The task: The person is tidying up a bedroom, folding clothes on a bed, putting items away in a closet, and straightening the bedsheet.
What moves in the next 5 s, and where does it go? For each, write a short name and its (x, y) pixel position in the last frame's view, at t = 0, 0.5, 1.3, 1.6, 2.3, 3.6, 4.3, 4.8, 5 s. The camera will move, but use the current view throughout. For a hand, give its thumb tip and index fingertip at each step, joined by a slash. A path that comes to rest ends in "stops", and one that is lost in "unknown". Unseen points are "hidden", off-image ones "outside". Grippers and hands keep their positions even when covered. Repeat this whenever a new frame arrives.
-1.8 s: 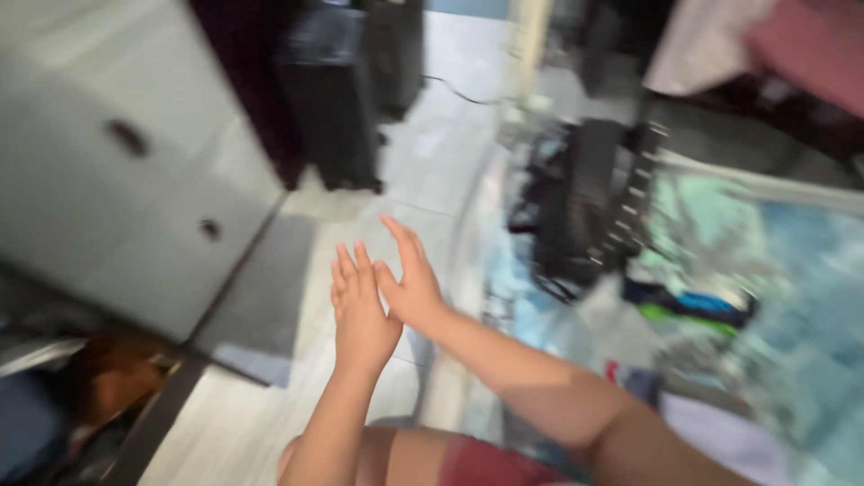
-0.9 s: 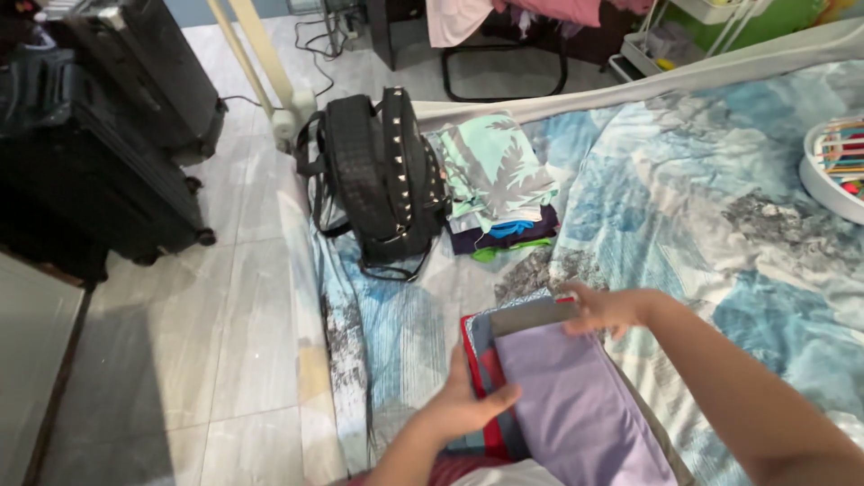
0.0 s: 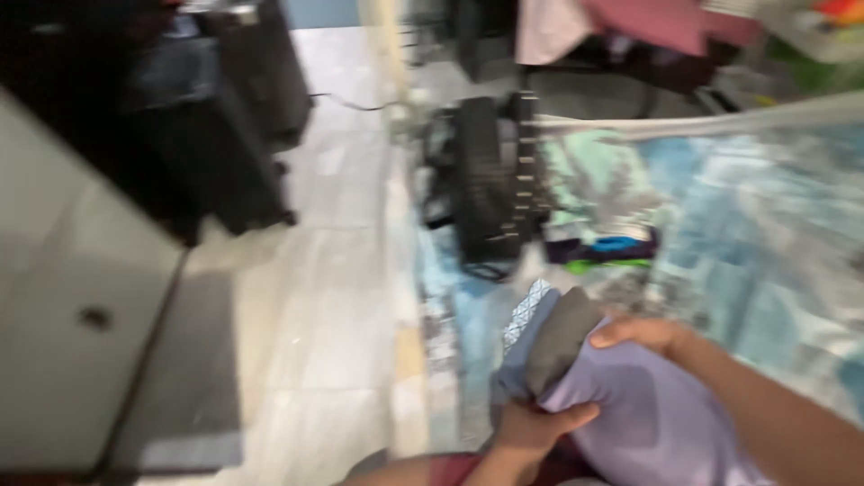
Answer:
folded clothes stack with lavender top: (635, 398) (578, 332) (153, 428) (76, 450) outside outside outside outside outside
right hand: (597, 343)/(562, 329) (560, 287)/(517, 263) (231, 260)/(227, 299) (123, 321)/(134, 368) outside outside outside outside outside

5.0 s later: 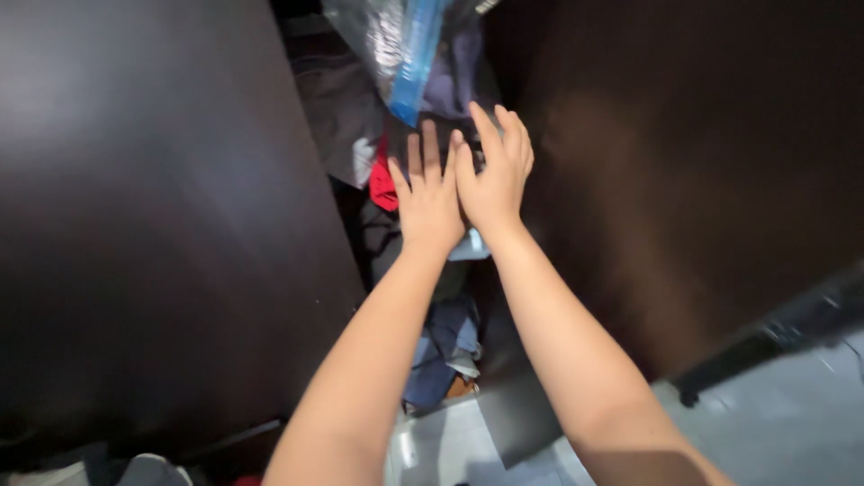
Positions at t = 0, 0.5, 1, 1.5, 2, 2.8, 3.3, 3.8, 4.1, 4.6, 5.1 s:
dark brown wardrobe door: (668, 189) (582, 166) (417, 137) (417, 137) hidden hidden hidden hidden hidden hidden hidden
left hand: (459, 197)/(452, 138) (546, 247)/(526, 186) (516, 254)/(492, 196) (716, 387)/(729, 317) outside outside outside outside outside outside outside
right hand: (462, 148)/(476, 112) (602, 224)/(653, 196) (553, 232)/(535, 203) (736, 381)/(806, 364) outside outside outside outside outside outside outside

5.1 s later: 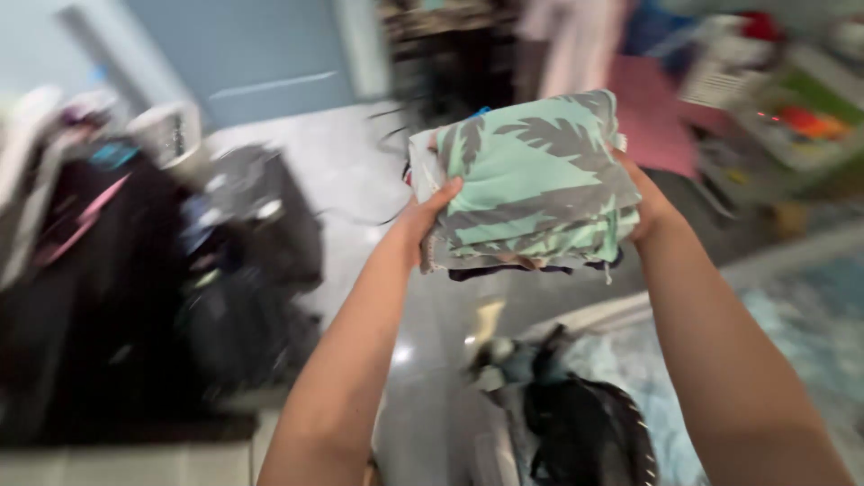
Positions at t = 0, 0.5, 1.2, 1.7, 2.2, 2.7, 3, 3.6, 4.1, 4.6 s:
folded clothes stack with mint leaf-print top: (524, 186) (295, 339) (275, 330) (299, 303) stops
black studded backpack: (587, 432) (587, 432) (587, 432) (587, 432) (598, 402) (598, 396) (657, 396) (672, 100) (226, 98) (166, 224)
left hand: (460, 183)/(457, 181) (241, 359)/(252, 357) (316, 333)/(280, 313) (539, 270)/(538, 224) (629, 401)/(644, 365) (606, 411)/(612, 378) (652, 382)/(652, 337) (662, 187)/(557, 91) (292, 123)/(165, 117) (192, 207)/(118, 248)
right hand: (571, 161)/(529, 178) (338, 278)/(334, 290) (328, 327)/(327, 287) (572, 237)/(596, 197) (644, 411)/(663, 396) (644, 407)/(648, 417) (691, 362)/(692, 373) (643, 28)/(655, 59) (184, 63)/(210, 69) (124, 211)/(140, 206)

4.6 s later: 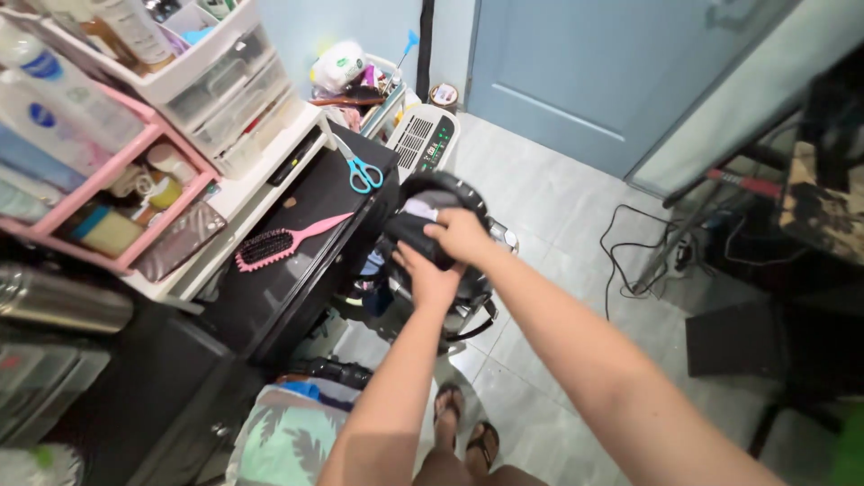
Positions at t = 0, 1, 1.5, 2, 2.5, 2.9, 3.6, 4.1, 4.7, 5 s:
black studded backpack: (439, 243) (520, 304) hidden hidden hidden hidden hidden hidden hidden hidden
left hand: (473, 259)/(399, 239) (799, 355)/(766, 285) outside outside outside outside outside outside outside outside
right hand: (430, 225)/(439, 223) (816, 329)/(815, 328) outside outside outside outside outside outside outside outside

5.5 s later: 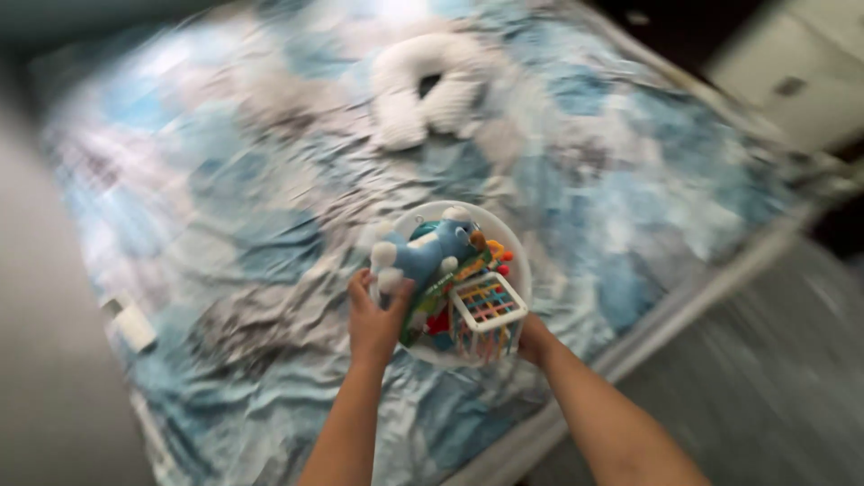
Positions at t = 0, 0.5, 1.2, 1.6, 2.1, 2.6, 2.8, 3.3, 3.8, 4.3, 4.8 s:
white basin of toys: (452, 283) (659, 294) outside outside outside stops
blue plush toy: (425, 252) outside outside outside outside outside outside hidden hidden hidden hidden
left hand: (402, 285)/(367, 270) (572, 295)/(548, 271) (827, 404)/(821, 395) (828, 475)/(826, 479) outside/(818, 479) (766, 414)/(745, 400) (691, 351)/(674, 339) (533, 269)/(524, 261) (470, 225)/(451, 227) (419, 184)/(393, 183) (418, 195)/(386, 170)
right hand: (496, 305)/(483, 301) (673, 344)/(656, 338) outside outside outside (784, 430)/(778, 427) (763, 366)/(750, 359) (607, 237)/(593, 237) (516, 176)/(506, 177) (453, 129)/(450, 122) (391, 104)/(404, 86)

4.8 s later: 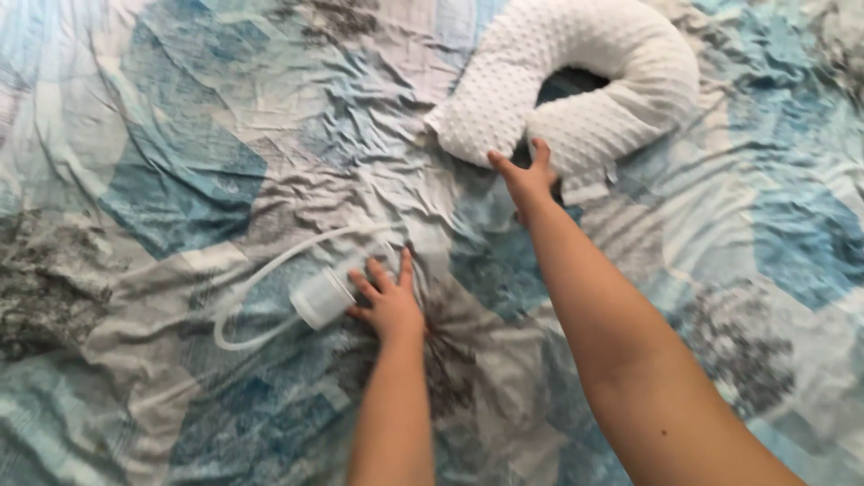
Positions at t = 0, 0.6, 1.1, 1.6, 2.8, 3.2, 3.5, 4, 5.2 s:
white U-shaped pillow: (567, 84) (577, 87) (593, 101) (499, 244) hidden hidden hidden hidden hidden
clear plastic bottle with tube: (328, 294) (328, 294) (328, 294) (318, 324) hidden hidden hidden hidden hidden
left hand: (423, 320)/(405, 249) (407, 307)/(406, 246) (404, 303)/(404, 245) (391, 351)/(402, 326) unknown
right hand: (491, 156)/(543, 139) (515, 158)/(523, 161) (599, 143)/(613, 146) (466, 322)/(464, 313) unknown

